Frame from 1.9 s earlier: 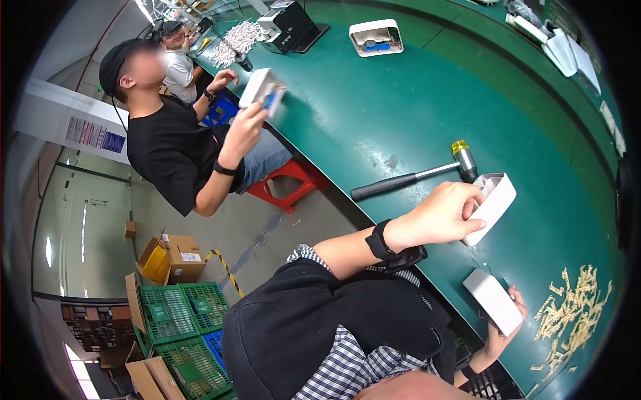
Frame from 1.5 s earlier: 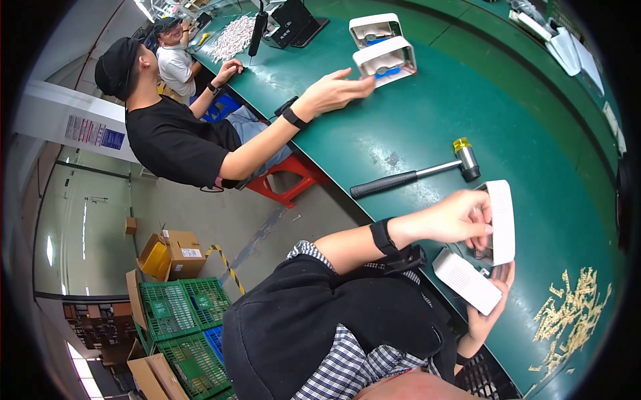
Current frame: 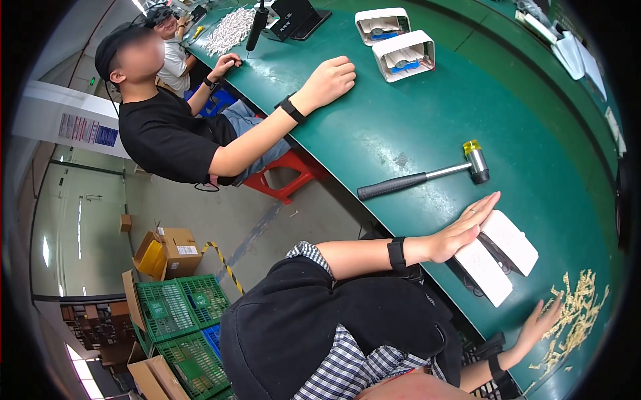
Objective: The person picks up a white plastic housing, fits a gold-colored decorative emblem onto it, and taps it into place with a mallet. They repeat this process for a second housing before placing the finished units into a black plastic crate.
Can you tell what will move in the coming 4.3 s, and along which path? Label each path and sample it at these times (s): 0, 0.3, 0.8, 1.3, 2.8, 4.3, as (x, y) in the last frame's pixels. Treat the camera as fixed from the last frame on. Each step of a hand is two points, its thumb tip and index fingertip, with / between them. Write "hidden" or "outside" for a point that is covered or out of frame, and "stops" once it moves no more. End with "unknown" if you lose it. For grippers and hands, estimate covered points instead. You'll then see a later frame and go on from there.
gold script emblem: hidden hidden (560, 293) (564, 286) hidden (511, 245)
left hand: (478, 230)/(495, 193) (479, 231)/(496, 194) (480, 232)/(497, 196) (480, 234)/(494, 196) (476, 229)/(490, 226) (466, 245)/(494, 214)
right hand: (546, 304)/(561, 295) (545, 300)/(554, 292) (557, 293)/(564, 289) (561, 295)/(567, 288) (516, 273)/(531, 254) (532, 270)/(541, 247)

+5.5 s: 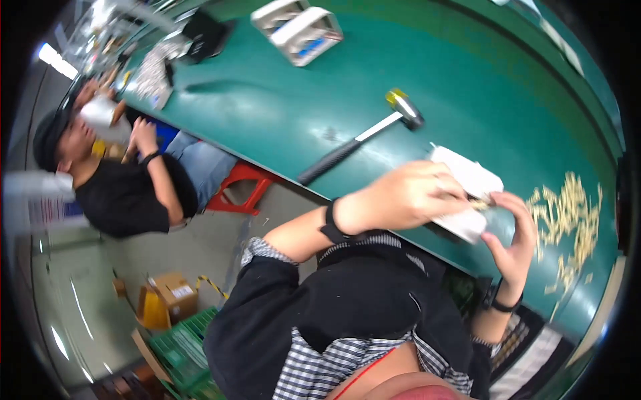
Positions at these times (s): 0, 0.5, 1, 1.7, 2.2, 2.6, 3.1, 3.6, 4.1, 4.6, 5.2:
white plastic housing: (467, 173) (467, 173) (467, 173) (467, 173) (467, 173) (467, 173) (467, 173) (467, 173) (467, 173) (475, 133) (470, 121)
mallet with black handle and yellow tip: (366, 135) (366, 135) (366, 135) (366, 135) (366, 135) (366, 135) (366, 135) (366, 135) (366, 135) (358, 120) (416, 130)
gold script emblem: (468, 178) (468, 178) (468, 178) (468, 178) (468, 178) (468, 178) (468, 178) (468, 178) (468, 178) (484, 129) (477, 113)
gold script emblem: (475, 203) (451, 216) (456, 221) (451, 216) stops
left hand: (444, 212)/(461, 206) (426, 217)/(450, 218) (430, 220)/(455, 221) (435, 243)/(456, 223) (327, 210)/(344, 192) (110, 218)/(132, 211) (110, 222)/(131, 224) (139, 327)/(151, 327) (143, 221)/(143, 208) (346, 139)/(340, 143) (407, 137)/(390, 156)
right hand: (481, 230)/(494, 205) (470, 251)/(482, 223) (470, 251)/(481, 225) (477, 245)/(476, 222) (461, 253)/(481, 207) (479, 239)/(495, 187) (499, 220)/(510, 176) (491, 227)/(503, 180) (484, 211)/(501, 171) (478, 170)/(492, 142) (479, 154)/(493, 127)

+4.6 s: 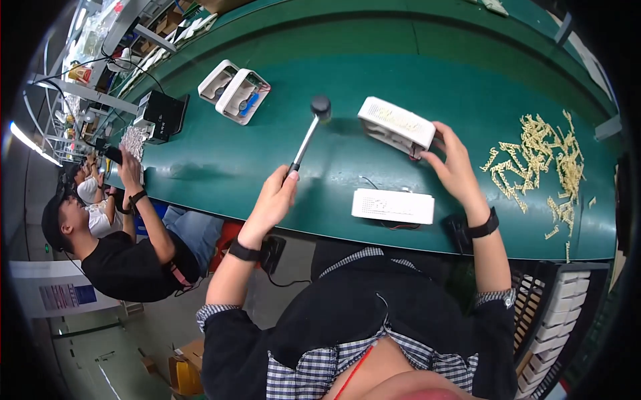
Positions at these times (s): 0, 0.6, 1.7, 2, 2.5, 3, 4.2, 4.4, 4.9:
white plastic housing: (397, 126) (389, 119) (384, 108) stops
white plastic housing: (393, 207) (393, 207) (393, 207) (391, 213) (407, 172) (412, 149) (401, 131) (395, 137) (380, 138)
mallet with black handle and yellow tip: (299, 156) (335, 148) (344, 144) (297, 178) (308, 178) (312, 178) (306, 180) (301, 183) (306, 175)
gold script emblem: (401, 119) (389, 109) (385, 97) stops
gold script emblem: (394, 207) (394, 207) (394, 207) (391, 210) (410, 163) (417, 138) (407, 119) (400, 126) (382, 130)
left hand: (295, 175)/(293, 180) (328, 157)/(324, 178) (331, 170)/(329, 188) (298, 187)/(303, 209) (305, 188)/(313, 205) (307, 189)/(315, 207) (303, 189)/(310, 206) stops
right hand: (421, 157)/(425, 126) (417, 142)/(422, 112) (438, 155)/(448, 119) (442, 220)/(438, 181) (443, 193)/(450, 162) (455, 162)/(463, 138) (438, 147)/(440, 123) (428, 155)/(431, 128) (408, 156)/(407, 124)

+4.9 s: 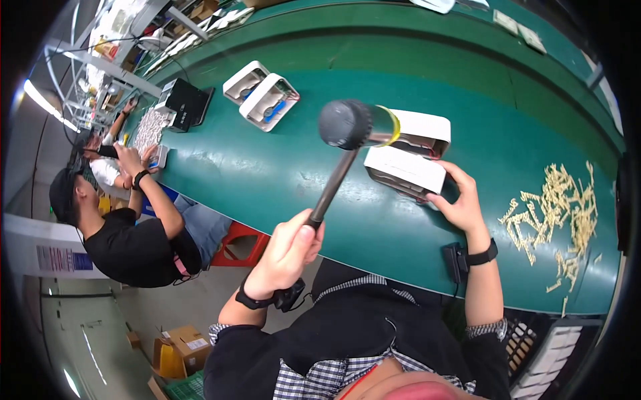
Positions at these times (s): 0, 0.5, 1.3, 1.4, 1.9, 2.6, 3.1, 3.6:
white plastic housing: (405, 172) (403, 180) (412, 169) (417, 167) (421, 171) (406, 171) (412, 171) (417, 182)
mallet with black handle and yellow tip: (322, 205) (331, 216) (384, 227) (389, 230) (369, 217) (327, 198) stops
gold script emblem: (408, 165) (407, 173) (420, 159) (424, 158) (430, 164) (415, 166) (422, 162) (429, 173)
white plastic housing with blue battery: (270, 102) (270, 102) (270, 102) (270, 102) (270, 102) (270, 102) (270, 102) (255, 95)
left hand: (316, 223)/(320, 240) (321, 233)/(316, 251) (364, 246)/(356, 256) (362, 253)/(355, 260) (345, 236)/(340, 240) (245, 125)/(228, 105) (258, 88)/(244, 84) (264, 102)/(253, 92)
right hand: (429, 195)/(434, 161) (426, 200)/(432, 169) (449, 191)/(453, 167) (451, 189)/(457, 165) (456, 194)/(462, 166) (425, 196)/(439, 122) (422, 195)/(424, 143) (440, 198)/(438, 162)

